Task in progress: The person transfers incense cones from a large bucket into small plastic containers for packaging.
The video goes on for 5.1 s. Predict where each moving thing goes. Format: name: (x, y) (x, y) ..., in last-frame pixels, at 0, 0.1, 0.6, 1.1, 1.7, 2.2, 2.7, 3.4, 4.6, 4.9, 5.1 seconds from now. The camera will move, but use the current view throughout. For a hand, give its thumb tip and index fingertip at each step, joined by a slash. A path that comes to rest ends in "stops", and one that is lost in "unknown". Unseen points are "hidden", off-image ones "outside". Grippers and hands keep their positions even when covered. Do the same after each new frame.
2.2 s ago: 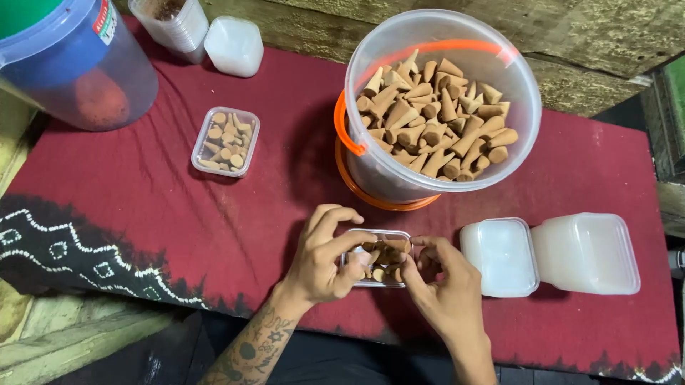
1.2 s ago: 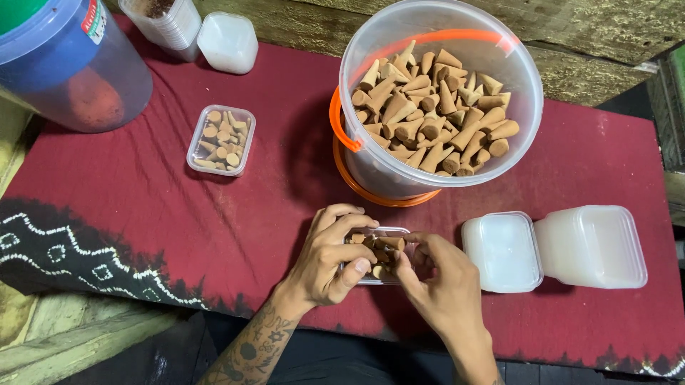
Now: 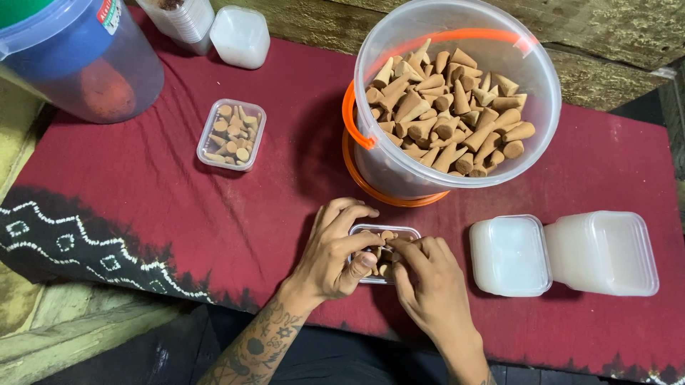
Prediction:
left hand: (370, 261)/(386, 241) (369, 261)/(384, 243) (376, 271)/(391, 242) (375, 272)/(390, 251) (372, 272)/(390, 247) (368, 261)/(385, 241) (367, 255)/(383, 242) (382, 243)/(386, 243) (385, 288)/(392, 256) (389, 282)/(393, 247) (384, 273)/(388, 238)
right hand: (397, 261)/(391, 240) (399, 261)/(393, 237) (422, 252)/(417, 240) (425, 254)/(417, 239) (423, 254)/(416, 240) (417, 258)/(412, 243) (401, 269)/(397, 252) (396, 268)/(394, 247) (431, 254)/(440, 242) (433, 253)/(432, 245) (427, 253)/(428, 243)

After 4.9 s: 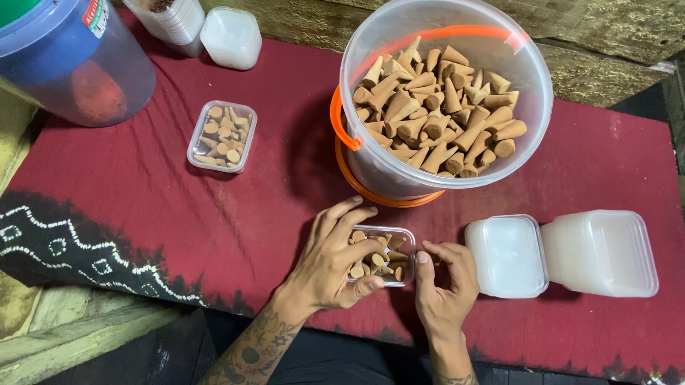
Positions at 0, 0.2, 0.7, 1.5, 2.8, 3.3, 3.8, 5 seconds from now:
small clear rectangular container of incense cones: (380, 257) (380, 257) (379, 259) (337, 265) (350, 256) (379, 259) (380, 267) (376, 269)
left hand: (378, 284)/(385, 248) (373, 275)/(380, 239) (365, 273)/(380, 242) (352, 263)/(374, 234) (361, 249)/(365, 239) (363, 251)/(363, 245) (370, 252)/(366, 250) (368, 241)/(367, 241)
right hand: (426, 254)/(426, 245) (420, 253)/(421, 244) (416, 252)/(418, 241) (393, 252)/(393, 239) (395, 241)/(391, 226) (390, 243)/(377, 242) (393, 249)/(399, 242) (387, 251)/(389, 235)

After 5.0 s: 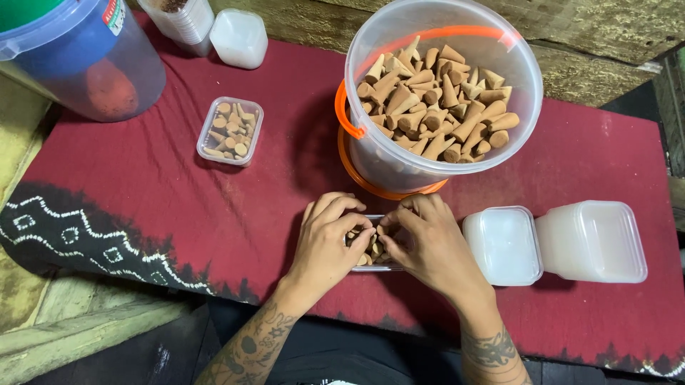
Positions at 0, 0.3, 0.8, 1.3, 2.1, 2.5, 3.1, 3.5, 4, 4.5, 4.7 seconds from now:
clear bucket with orange handle, full of incense cones: (435, 97) (435, 97) (435, 97) (435, 97) (435, 97) (445, 147) (445, 176) (451, 148) (441, 102) stops
tan incense cone: hidden hidden hidden hidden hidden hidden hidden (490, 240) (428, 235) (427, 242) (422, 251)
left hand: (368, 231)/(367, 231) (371, 232)/(370, 227) (357, 230)/(354, 212) (370, 252)/(367, 220) (438, 198)/(439, 172) (414, 247)/(427, 244) (408, 267)/(426, 276) (422, 252)/(430, 244) (428, 202)/(437, 167) (412, 248)/(406, 238) (419, 257)/(406, 249)
right hand: (386, 241)/(388, 225) (388, 240)/(388, 223) (415, 229)/(417, 208) (414, 238)/(409, 222) (419, 240)/(415, 227) (494, 263)/(510, 252) (470, 161)/(478, 149) (515, 258)/(519, 256) (446, 243)/(445, 241) (444, 250)/(443, 247) (440, 258)/(440, 254)

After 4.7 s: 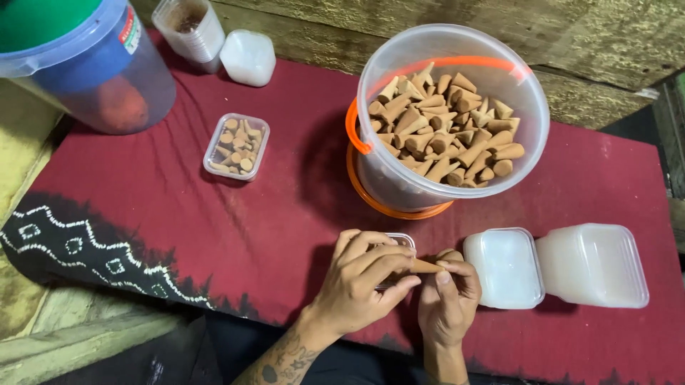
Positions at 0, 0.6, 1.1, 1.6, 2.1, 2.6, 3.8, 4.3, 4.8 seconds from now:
left hand: (422, 273)/(409, 265) (393, 250)/(400, 247) (397, 253)/(403, 247) (379, 246)/(378, 231) (373, 275)/(384, 243) (357, 267)/(375, 239) (343, 264)/(351, 258) (357, 253)/(368, 230) (369, 286)/(376, 278)
right hand: (443, 275)/(442, 270) (467, 257)/(452, 248) (438, 254)/(434, 250) (414, 255)/(408, 249) (407, 254)/(400, 247) (402, 266)/(395, 249) (412, 267)/(399, 250) (411, 259)/(409, 240) (417, 260)/(408, 246)

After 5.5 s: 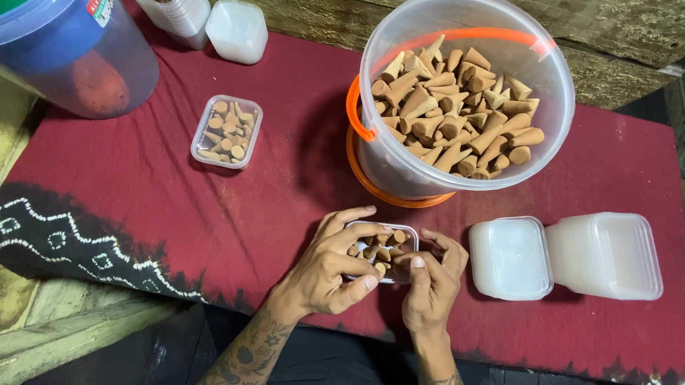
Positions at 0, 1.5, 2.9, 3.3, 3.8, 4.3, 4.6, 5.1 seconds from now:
clear bucket with orange handle, full of incense cones: (457, 103) (457, 103) (452, 121) (464, 109) (471, 106) (468, 104) (465, 105) (453, 90)
tan incense cone: hidden hidden hidden hidden hidden hidden (456, 162) (459, 146)
left hand: (374, 282)/(384, 281) (497, 186)/(494, 123) (380, 41)/outside (384, 37)/outside (389, 47)/outside (390, 43)/outside (391, 37)/outside (381, 22)/outside
right hand: (419, 262)/(398, 257) (578, 157)/(593, 130) (572, 95)/(575, 50) (571, 89)/(608, 36) (526, 153)/(527, 136) (462, 163)/(462, 158) (471, 163)/(475, 161) (473, 148)/(491, 158)

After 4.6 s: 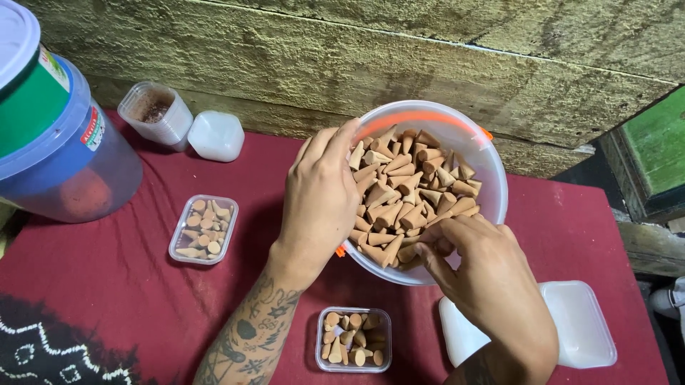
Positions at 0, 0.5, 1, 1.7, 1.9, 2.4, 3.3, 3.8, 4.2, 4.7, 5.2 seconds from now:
clear bucket with orange handle, full of incense cones: (416, 194) (406, 179) (395, 170) stops
tan incense cone: (410, 252) (406, 245) (417, 190) (440, 189) (439, 189) (437, 196) (376, 308) (339, 349) (338, 343) (337, 361) (335, 348)
left hand: (341, 159)/(354, 118) (332, 147)/(338, 113) (347, 138)/(319, 101) (425, 201)/(426, 178) (426, 199)/(427, 179) (419, 200)/(419, 188) (365, 313)/(360, 300) (329, 353)/(327, 350) (330, 348)/(339, 346) (321, 368)/(333, 376) (319, 350)/(329, 356)
right hand: (423, 253)/(426, 251) (418, 247)/(433, 254) (435, 195)/(440, 197) (462, 195)/(463, 192) (460, 194)/(462, 191) (473, 184)/(464, 177) (499, 224)/(500, 187) (427, 343)/(421, 323) (414, 341)/(412, 325) (412, 342)/(407, 327) outside/(384, 364)

